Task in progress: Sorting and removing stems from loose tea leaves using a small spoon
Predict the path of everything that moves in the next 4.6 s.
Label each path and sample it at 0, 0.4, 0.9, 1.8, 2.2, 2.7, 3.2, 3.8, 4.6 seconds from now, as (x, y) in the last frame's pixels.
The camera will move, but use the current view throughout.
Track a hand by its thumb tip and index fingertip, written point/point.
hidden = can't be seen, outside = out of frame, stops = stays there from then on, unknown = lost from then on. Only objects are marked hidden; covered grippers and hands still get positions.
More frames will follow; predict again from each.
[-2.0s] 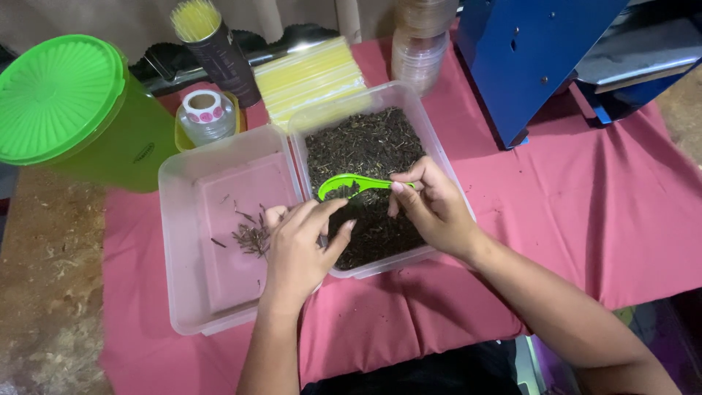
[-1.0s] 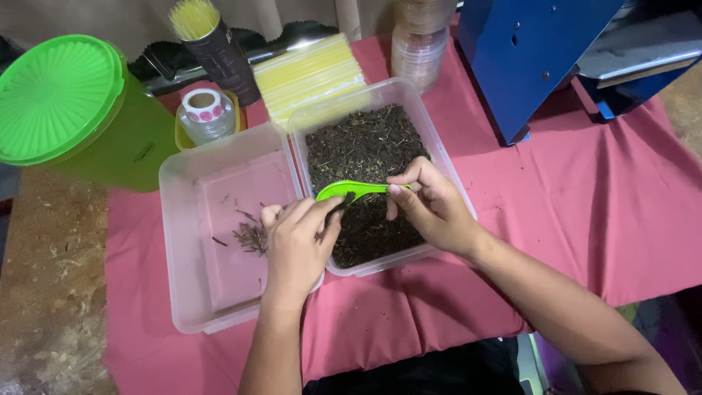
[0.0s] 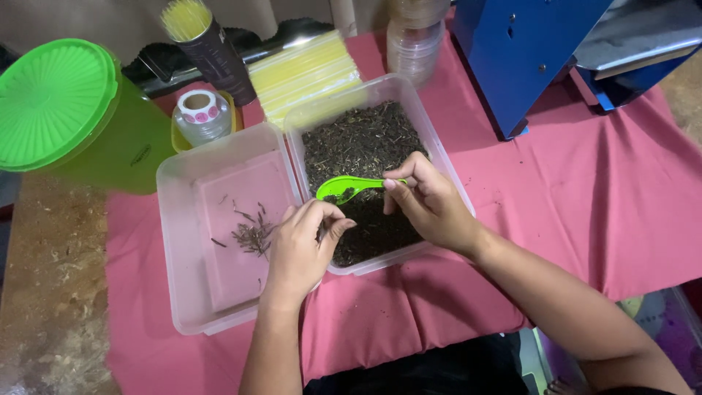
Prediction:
green plastic spoon: (360, 184) (359, 185) (363, 185) (369, 180) (391, 147) (434, 161) (416, 174) (414, 174) (405, 173)
thin brown tea stem: hidden (348, 218) (351, 218) hidden hidden (285, 243) stops
left hand: (353, 220)/(340, 220) (350, 222)/(353, 219) (346, 219)/(355, 216) (235, 230)/(235, 229) (263, 212)/(265, 207) (370, 220)/(366, 215) (397, 216)/(386, 206) (389, 209)/(380, 204) (389, 201)/(378, 198)
right hand: (387, 184)/(384, 183) (384, 186)/(382, 181) (384, 185)/(382, 185) (401, 171)/(396, 162) (414, 145)/(427, 139) (448, 132)/(450, 130) (420, 161)/(425, 155) (419, 158)/(421, 156) (417, 146)/(418, 149)

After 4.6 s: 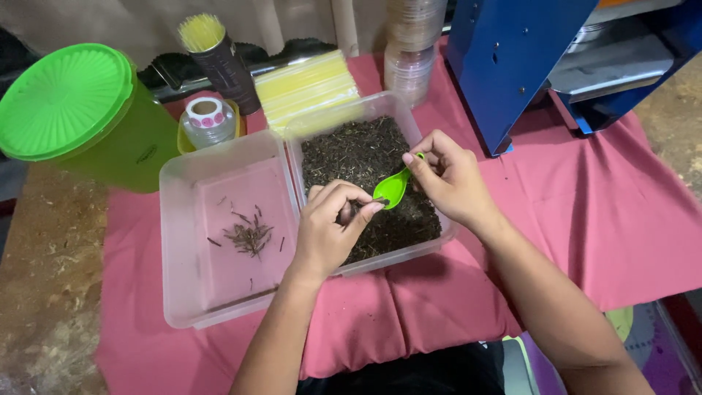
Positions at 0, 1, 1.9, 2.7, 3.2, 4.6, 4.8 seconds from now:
green plastic spoon: (398, 181) (398, 180) (397, 181) (395, 198) (397, 197) (383, 194) (384, 195)
brown tea stem: (381, 202) (364, 194) (357, 194) (370, 192) (371, 191) (285, 200) (250, 211)
left hand: (381, 204)/(371, 201) (355, 189)/(360, 187) (346, 187)/(353, 186) (363, 191)/(362, 191) (359, 189)/(365, 189) (276, 204)/(281, 200) (242, 212)/(246, 214)
right hand: (411, 156)/(411, 159) (408, 156)/(409, 159) (407, 155)/(409, 160) (375, 195)/(369, 192) (379, 192)/(374, 190) (382, 190)/(377, 183) (385, 182)/(378, 177)

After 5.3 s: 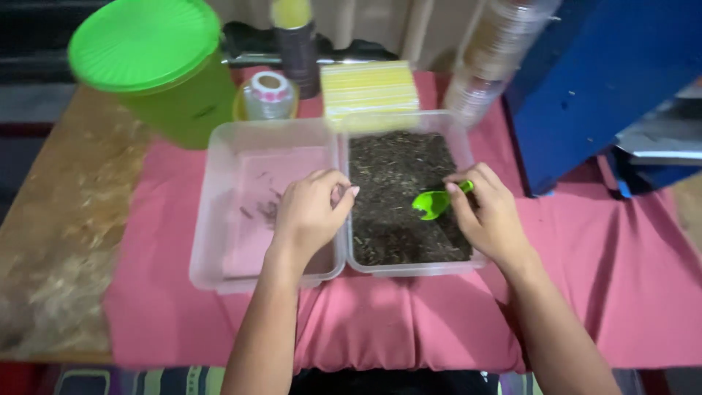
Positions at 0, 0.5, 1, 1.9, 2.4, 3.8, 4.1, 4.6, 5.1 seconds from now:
green plastic spoon: (442, 199) (466, 168) (447, 188) (446, 199) (440, 204) (414, 211) stops
small tea stem: hidden hidden hidden hidden hidden hidden hidden (395, 215) (352, 198)
left hand: (351, 192)/(348, 189) (375, 203)/(372, 204) (375, 204)/(371, 206) (393, 220)/(396, 197) (395, 227)/(405, 198) (399, 225)/(398, 218) (404, 223)/(400, 220) (398, 216)/(395, 217) (342, 202)/(344, 196)
right hand: (450, 182)/(446, 179) (473, 173)/(469, 169) (452, 189)/(447, 189) (450, 191)/(442, 191) (448, 192)/(440, 193) (421, 206)/(415, 204) stops

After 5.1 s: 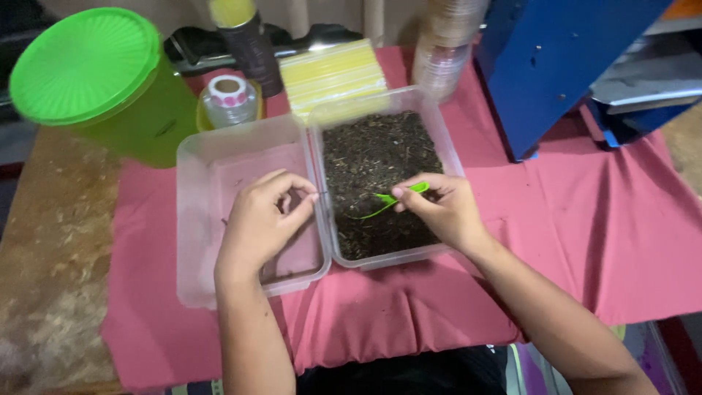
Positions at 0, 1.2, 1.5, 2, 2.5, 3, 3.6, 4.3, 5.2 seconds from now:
green plastic spoon: (389, 200) (393, 194) (399, 186) (393, 182) (389, 191) stops
left hand: (313, 200)/(314, 194) (348, 192)/(354, 189) (347, 191)/(353, 184) (358, 197)/(360, 183) (375, 207)/(369, 188) (372, 202)/(369, 188) (383, 216)/(379, 197) (369, 210)/(368, 193) (272, 208)/(264, 197)
right hand: (397, 191)/(393, 190) (403, 180)/(397, 185) (407, 171)/(401, 176) (406, 173)/(399, 171) (399, 184)/(392, 182) (397, 184)/(390, 185) (397, 184)/(390, 185) (396, 186)/(389, 185) (403, 183)/(394, 180)

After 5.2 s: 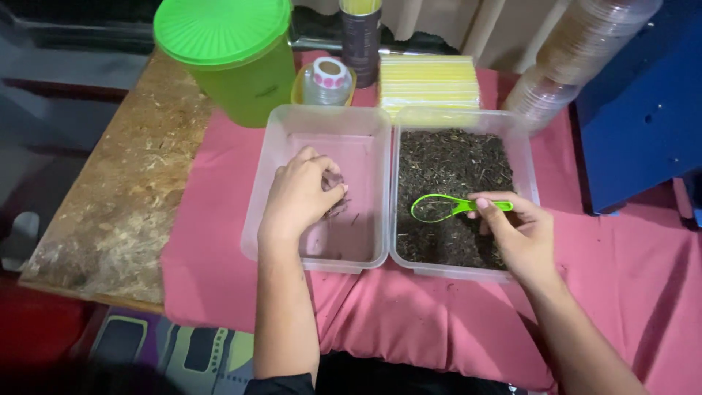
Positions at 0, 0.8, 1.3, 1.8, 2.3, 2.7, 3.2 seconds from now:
green plastic spoon: (461, 205) (465, 206) (470, 206) stops
left hand: (344, 191)/(338, 179) (439, 218)/(444, 211) (441, 202)/(454, 204) (445, 219)/(459, 209) (447, 211)/(457, 209) (440, 221)/(457, 208) (450, 212)/(459, 211)

